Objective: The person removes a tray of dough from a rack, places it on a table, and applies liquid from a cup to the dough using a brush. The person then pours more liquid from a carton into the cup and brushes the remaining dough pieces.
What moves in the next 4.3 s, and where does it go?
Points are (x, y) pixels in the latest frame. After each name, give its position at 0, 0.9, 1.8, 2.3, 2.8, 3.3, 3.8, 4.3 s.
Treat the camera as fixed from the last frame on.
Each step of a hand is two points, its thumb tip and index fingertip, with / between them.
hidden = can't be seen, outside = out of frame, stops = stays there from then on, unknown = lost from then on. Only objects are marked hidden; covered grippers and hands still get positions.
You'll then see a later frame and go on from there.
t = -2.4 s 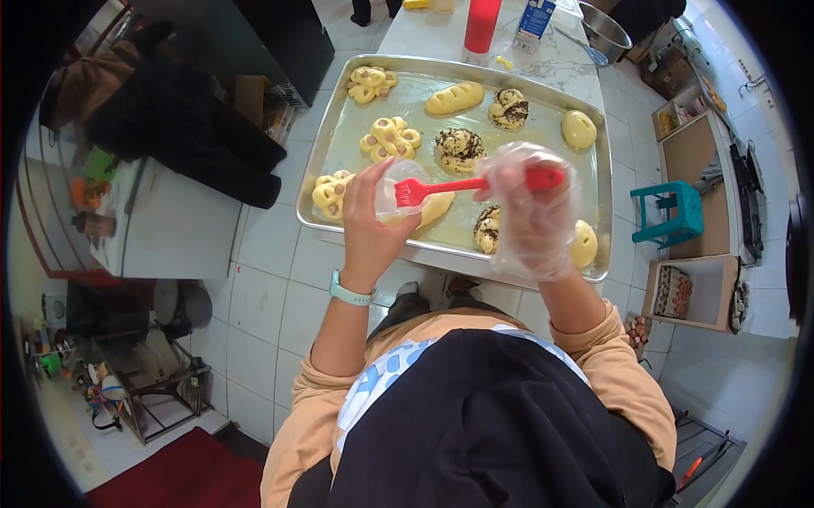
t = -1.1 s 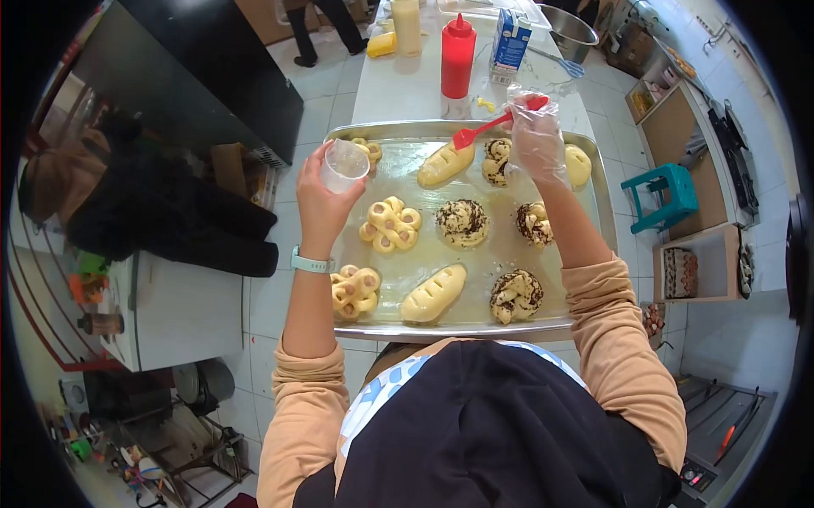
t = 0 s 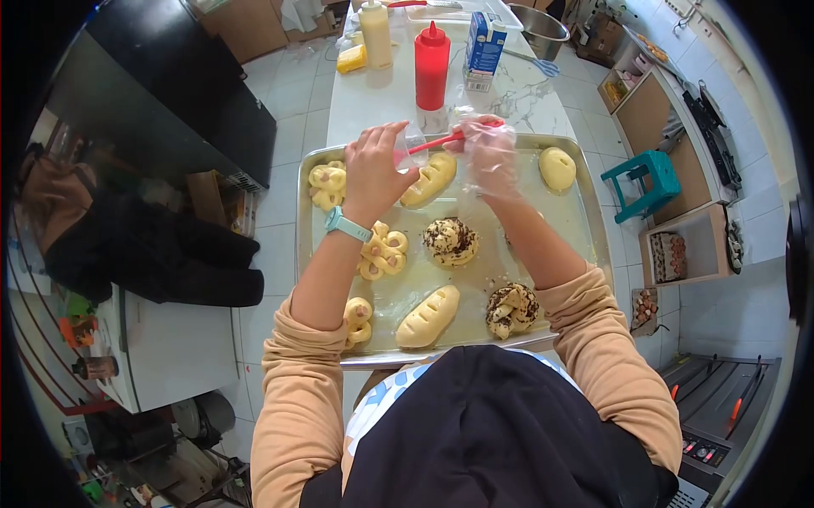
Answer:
small clear plastic cup: (406, 147) (363, 155) (381, 162) (414, 150) (374, 159) (376, 161) (378, 160) (375, 170)
red silicone pastry brush: (448, 138) (429, 147) (502, 117) (472, 141) (496, 146) (465, 174) (500, 130) (505, 168)
left hand: (413, 165)/(404, 119) (373, 169)/(352, 128) (393, 177)/(372, 137) (425, 168)/(414, 122) (387, 171)/(365, 133) (389, 174)/(368, 134) (392, 172)/(371, 133) (392, 186)/(370, 144)
right hand: (466, 118)/(462, 118) (431, 110)/(436, 116) (518, 94)/(525, 96) (495, 120)/(495, 120) (509, 132)/(508, 131) (483, 154)/(480, 156) (511, 121)/(510, 120) (523, 163)/(524, 158)

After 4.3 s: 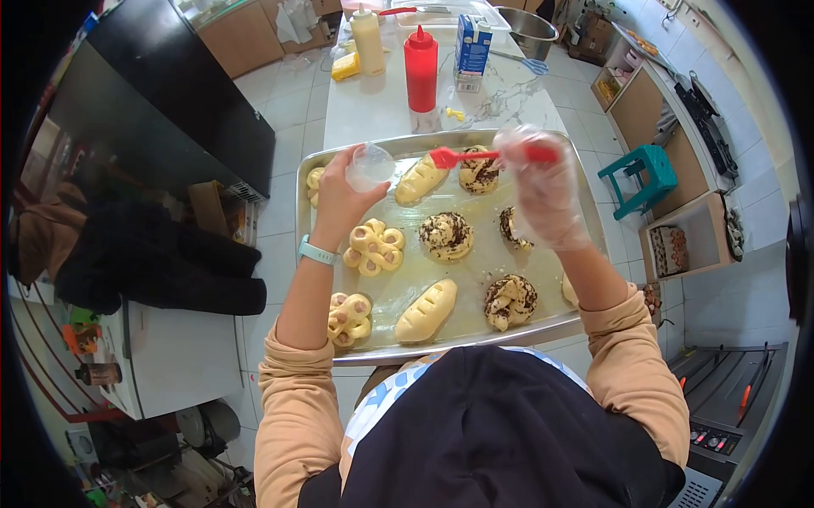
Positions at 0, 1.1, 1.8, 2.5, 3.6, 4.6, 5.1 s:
small clear plastic cup: (369, 168) (300, 233) (350, 245) (296, 250) (418, 243) (375, 256) (374, 254)
red silicone pastry brush: (490, 155) (407, 211) (429, 193) (412, 228) (437, 201) (351, 212) (353, 210)
blue milk carton: (472, 51) (472, 51) (472, 51) (472, 51) (472, 51) (468, 52) (498, 76)
left hand: (385, 182)/(363, 143) (320, 239)/(284, 211) (370, 256)/(337, 220) (315, 258)/(278, 230) (439, 269)/(416, 210) (401, 270)/(357, 221) (398, 267)/(359, 220)
right hand: (507, 149)/(508, 144) (426, 184)/(438, 175) (458, 164)/(470, 156) (429, 197)/(439, 192) (436, 170)/(431, 147) (471, 33)/(469, 28) (500, 45)/(509, 46)

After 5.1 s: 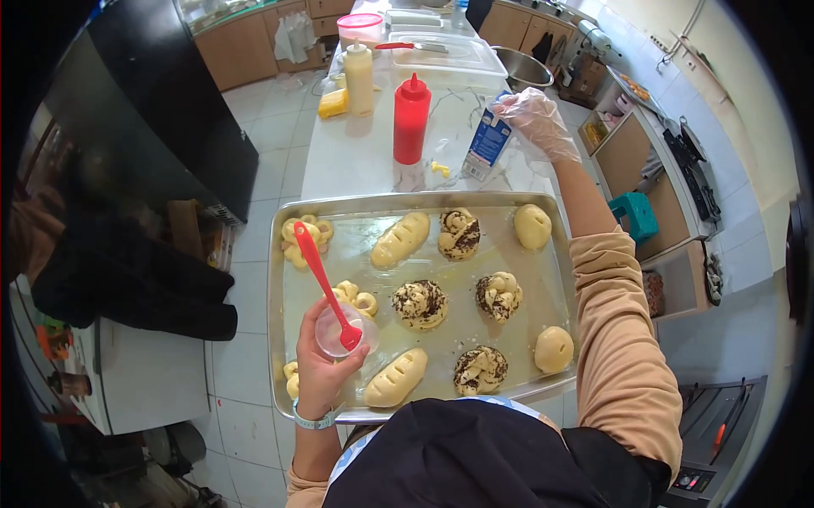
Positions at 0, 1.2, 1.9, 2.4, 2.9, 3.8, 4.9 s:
small clear plastic cup: (345, 331) (334, 342) (334, 339) (331, 339) (330, 341) (341, 335) (373, 338)
red silicone pastry brush: (326, 284) (308, 297) (307, 292) (304, 291) (301, 295) (311, 288) (354, 281)
blue milk carton: (490, 137) (490, 135) (491, 137) (491, 137) (498, 127) (487, 130) (453, 273)
small white carton cap: hidden (512, 110) hidden hidden hidden (461, 180) (461, 180)
left hand: (369, 347)/(331, 293) (357, 353)/(313, 304) (357, 350)/(313, 300) (354, 351)/(310, 300) (353, 351)/(308, 303) (366, 346)/(319, 297) (405, 357)/(357, 292)
right hand: (497, 104)/(505, 104) (507, 108)/(508, 103) (505, 107)/(509, 101) (502, 102)/(508, 99) (465, 179)/(465, 173) (478, 137)/(495, 111) (452, 294)/(450, 244)

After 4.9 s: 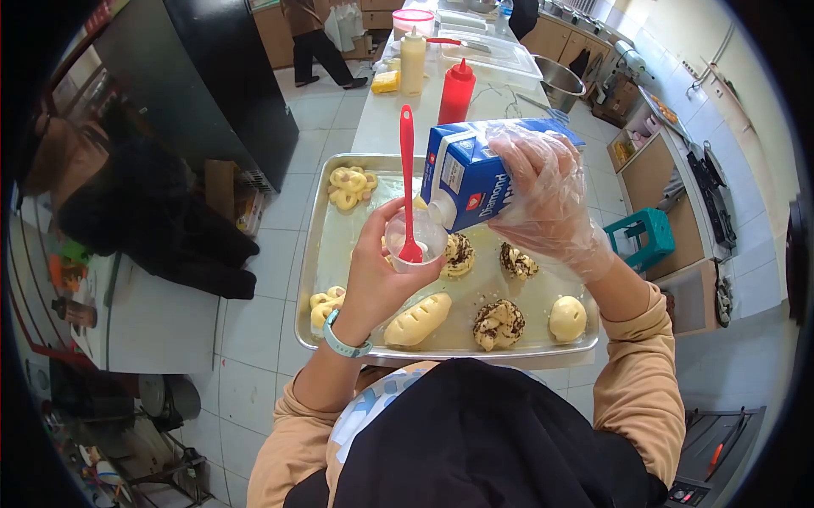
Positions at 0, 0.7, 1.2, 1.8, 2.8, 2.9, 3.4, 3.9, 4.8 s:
small clear plastic cup: (416, 240) (422, 244) (417, 242) (420, 239) (402, 219) (392, 230) (381, 244) (402, 282) (308, 281)
red silicone pastry brush: (408, 185) (417, 186) (411, 185) (413, 185) (383, 168) (369, 180) (361, 197) (401, 240) (398, 229)
blue milk carton: (493, 168) (504, 171) (503, 170) (506, 171) (542, 108) (536, 116) (524, 122) stops
left hand: (442, 260)/(408, 199) (446, 267)/(415, 202) (443, 262)/(409, 199) (445, 261)/(413, 198) (430, 237)/(390, 185) (420, 244)/(380, 195) (411, 260)/(371, 213) (425, 305)/(395, 242) (331, 289)/(283, 244)
right hand: (488, 205)/(493, 140) (500, 208)/(495, 151) (494, 209)/(492, 155) (498, 210)/(501, 148) (536, 106)/(562, 89) (526, 113)/(550, 97) (526, 120)/(541, 103) (399, 235)/(400, 218) (415, 207)/(413, 205)

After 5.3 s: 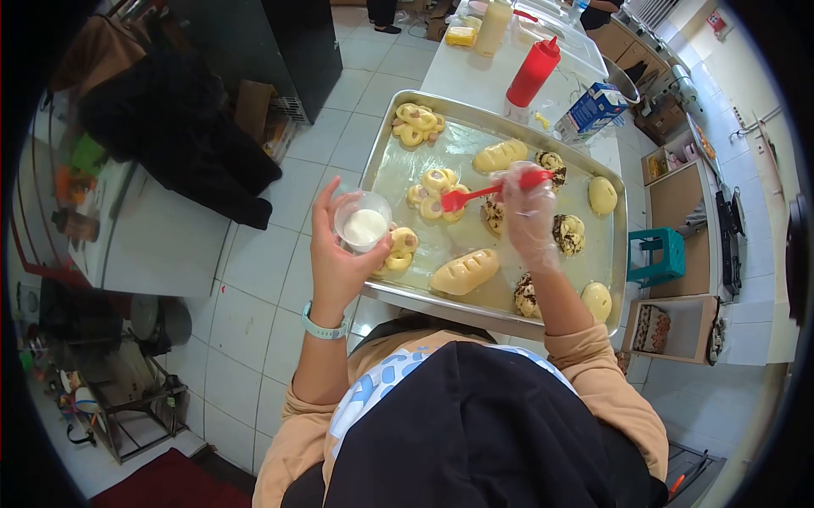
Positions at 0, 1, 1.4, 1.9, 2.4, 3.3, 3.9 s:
small clear plastic cup: (362, 221) (406, 232) (395, 249) (407, 245) (426, 248) (319, 281) (317, 283)
red silicone pastry brush: (496, 188) (503, 165) (504, 139) (491, 149) (504, 211) (411, 214) (407, 219)
left hand: (389, 234)/(337, 177) (432, 240)/(376, 192) (422, 254)/(360, 211) (437, 253)/(376, 207) (451, 259)/(401, 205) (345, 278)/(284, 258) (342, 281)/(282, 262)
right hand: (508, 170)/(506, 170) (517, 138)/(513, 139) (518, 111)/(510, 118) (507, 118)/(506, 124) (518, 171)/(513, 175) (421, 185)/(422, 184) (412, 197)/(411, 200)

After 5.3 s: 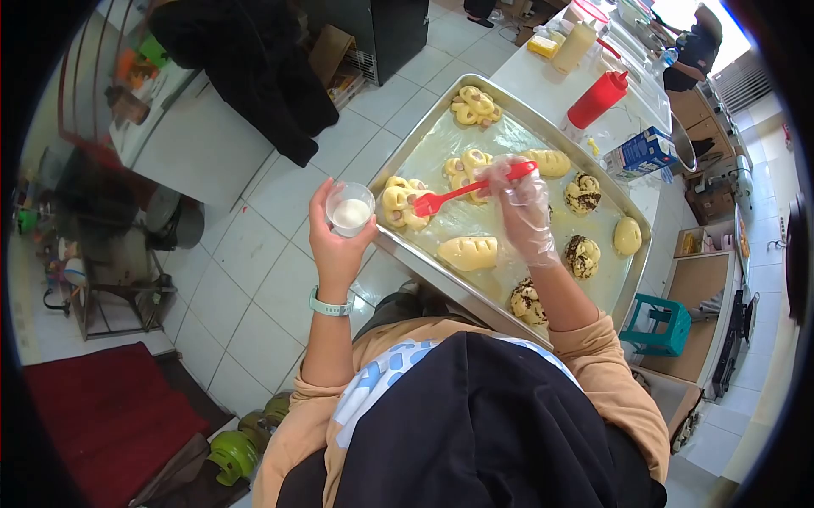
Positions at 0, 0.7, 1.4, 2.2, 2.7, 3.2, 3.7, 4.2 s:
small clear plastic cup: (350, 208) (351, 207) (356, 201) (363, 193) (337, 206) (343, 209) (393, 205) (439, 106)
red silicone pastry brush: (474, 187) (494, 168) (443, 200) (469, 154) (462, 167) (494, 192) (521, 180) (501, 103)
right hand: (495, 165)/(492, 170) (509, 149)/(509, 151) (451, 189)/(456, 189) (499, 129)/(495, 133) (478, 151)/(481, 149) (517, 175)/(517, 173) (562, 164)/(562, 158) (527, 91)/(530, 93)

